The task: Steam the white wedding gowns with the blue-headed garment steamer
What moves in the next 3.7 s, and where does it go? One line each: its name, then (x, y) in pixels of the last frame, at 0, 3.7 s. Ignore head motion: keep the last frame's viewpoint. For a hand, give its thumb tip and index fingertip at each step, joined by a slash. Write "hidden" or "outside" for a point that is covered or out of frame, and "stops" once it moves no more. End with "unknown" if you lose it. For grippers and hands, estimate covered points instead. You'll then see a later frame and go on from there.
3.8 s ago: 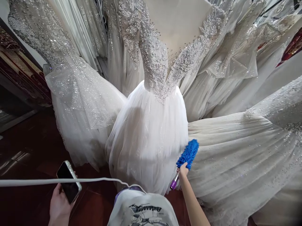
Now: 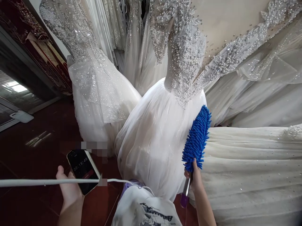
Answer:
blue fluffy duster with purple handle: (195, 146) (199, 162)
black smartphone: (84, 171) (81, 177)
left hand: (61, 167)/(80, 162) (78, 178)/(82, 166)
right hand: (194, 159)/(192, 168) (196, 172)/(193, 183)

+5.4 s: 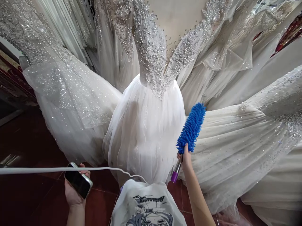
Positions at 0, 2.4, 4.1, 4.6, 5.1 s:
blue fluffy duster with purple handle: (189, 135) (166, 141) (178, 154) (180, 153) (167, 142)
black smartphone: (78, 181) (45, 170) hidden hidden hidden
left hand: (69, 174)/(79, 165) (16, 172)/(50, 159) unknown
right hand: (185, 142)/(184, 148) (157, 146)/(156, 151) (174, 157)/(174, 163) (177, 159)/(175, 165) (163, 142)/(159, 149)

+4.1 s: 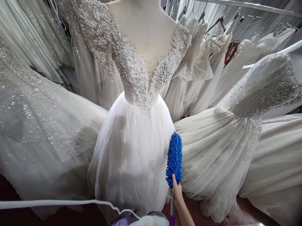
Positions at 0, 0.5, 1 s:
blue fluffy duster with purple handle: (174, 166) (177, 166) (162, 157)
right hand: (172, 172)/(173, 178) (174, 173)/(175, 180) (157, 158)/(154, 166)

